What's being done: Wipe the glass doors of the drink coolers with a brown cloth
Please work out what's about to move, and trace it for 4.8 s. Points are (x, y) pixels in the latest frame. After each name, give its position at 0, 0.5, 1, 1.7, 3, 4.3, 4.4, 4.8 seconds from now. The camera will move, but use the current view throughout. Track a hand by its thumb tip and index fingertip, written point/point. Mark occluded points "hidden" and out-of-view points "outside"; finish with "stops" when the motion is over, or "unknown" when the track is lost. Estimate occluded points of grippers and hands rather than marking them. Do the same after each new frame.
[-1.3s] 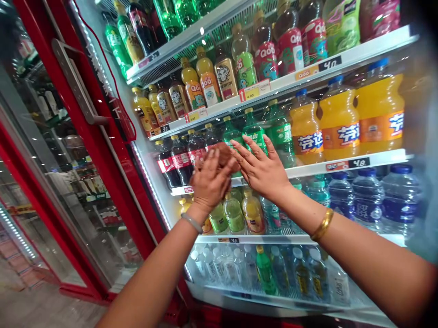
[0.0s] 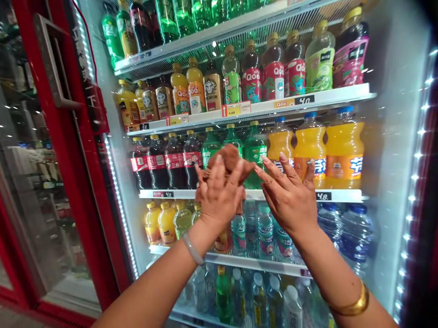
brown cloth: (226, 169) (230, 166) (266, 174) (275, 176) (287, 182) (328, 177) (329, 200) (342, 191)
left hand: (242, 188)/(243, 165) (245, 185)/(240, 159) (261, 198)/(252, 168) (264, 196)/(258, 165) (272, 195)/(268, 169) (310, 208)/(313, 178) (310, 208)/(313, 179) (321, 203)/(321, 174)
right hand: (264, 184)/(255, 166) (272, 188)/(266, 168) (267, 195)/(275, 170) (268, 192)/(263, 176) (283, 196)/(284, 185) (322, 195)/(327, 181) (321, 209)/(324, 197) (327, 208)/(332, 196)

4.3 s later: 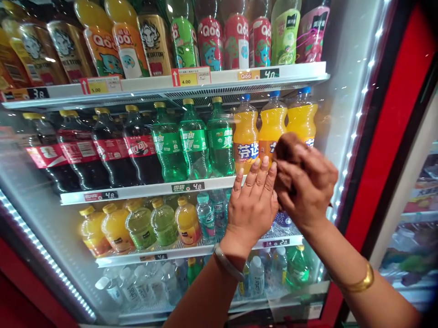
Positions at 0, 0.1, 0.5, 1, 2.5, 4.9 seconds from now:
brown cloth: (289, 162) (288, 184) (299, 175) (311, 185) (308, 196) hidden
left hand: (272, 194)/(275, 165) (272, 194)/(275, 165) (282, 188)/(283, 160) (293, 192)/(297, 164) (245, 212)/(248, 188) (182, 231)/(179, 201)
right hand: (283, 181)/(288, 166) (281, 193)/(284, 183) (286, 192)/(291, 181) (298, 194)/(305, 183) (290, 208)/(300, 195) unknown

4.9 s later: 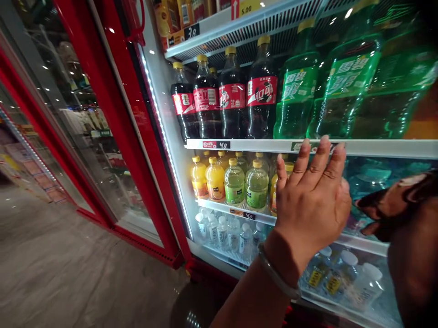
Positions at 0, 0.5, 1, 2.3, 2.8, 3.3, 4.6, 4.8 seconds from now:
brown cloth: hidden (379, 157) (303, 162) (331, 184) (313, 180) (320, 191) (299, 201) (230, 178)
left hand: (342, 185)/(341, 146) (418, 239)/(436, 181) (317, 186)/(327, 168) (326, 194)/(325, 165) (330, 197)/(305, 161) (308, 199)/(317, 176) (290, 211)/(300, 195) (240, 183)/(233, 163)

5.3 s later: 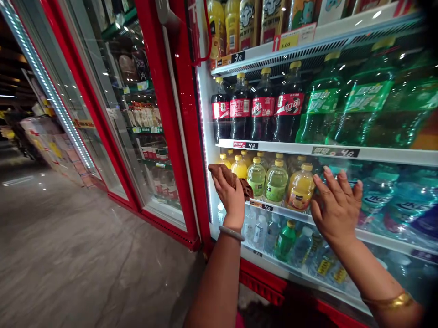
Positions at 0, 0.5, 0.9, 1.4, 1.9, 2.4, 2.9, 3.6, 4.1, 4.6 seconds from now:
brown cloth: (231, 180) (259, 184) (275, 196) (289, 197) (312, 192) (333, 206) (376, 215) (378, 220) (389, 227) (428, 238)
left hand: (241, 183)/(227, 170) (268, 190)/(257, 176) (278, 202)/(271, 186) (292, 207)/(288, 189) (315, 215)/(314, 190) (308, 203)/(307, 181) (337, 216)/(329, 190) (367, 224)/(358, 196) (372, 227)/(366, 199) (388, 242)/(396, 213)
right hand: (313, 196)/(317, 177) (295, 200)/(299, 183) (296, 200)/(299, 184) (304, 204)/(303, 187) (325, 233)/(326, 199) (341, 217)/(337, 206) (368, 225)/(366, 220) (388, 238)/(388, 228) (403, 244)/(402, 235) (435, 253)/outside

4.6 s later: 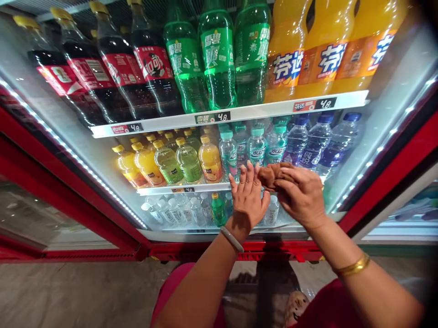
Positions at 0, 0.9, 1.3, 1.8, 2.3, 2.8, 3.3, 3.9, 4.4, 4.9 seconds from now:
brown cloth: (276, 177) (292, 178) (336, 168) (353, 178) (344, 180) (302, 177) (268, 172) (226, 187) (202, 196) (193, 208)
left hand: (262, 188)/(258, 166) (265, 189)/(270, 166) (265, 190)/(272, 168) (263, 191)/(269, 169) (260, 200)/(267, 179) (244, 202)/(247, 183) (223, 197)/(224, 177) (194, 198)/(183, 179) (177, 202)/(171, 180) (171, 203)/(166, 183)
right hand: (282, 186)/(280, 181) (299, 189)/(300, 179) (319, 185)/(335, 170) (331, 188)/(355, 176) (325, 188)/(346, 176) (289, 190)/(298, 176) (263, 188)/(261, 173) (222, 199)/(211, 194) (200, 206)/(188, 205) (186, 213)/(177, 214)

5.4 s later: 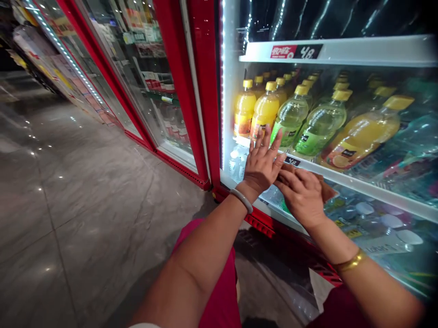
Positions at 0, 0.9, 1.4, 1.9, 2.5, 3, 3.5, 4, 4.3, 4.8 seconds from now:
brown cloth: (306, 180) (278, 162) (237, 165) (268, 155) (278, 178) (294, 203) (314, 209) (325, 205) (333, 210) (367, 226)
left hand: (283, 153)/(280, 131) (252, 134)/(245, 117) (240, 131)/(229, 117) (240, 138)/(230, 122) (253, 176)/(255, 159) (267, 189)/(278, 173) (279, 195)/(285, 177) (296, 198)/(303, 180) (310, 205)/(320, 188) (341, 219)/(353, 200)
right hand: (288, 181)/(276, 177) (250, 168)/(239, 166) (224, 137)/(222, 113) (238, 167)/(230, 160) (271, 188)/(261, 182) (285, 204)/(273, 201) (307, 212)/(295, 207) (324, 215)/(322, 206) (328, 218)/(329, 210) (352, 234)/(350, 224)

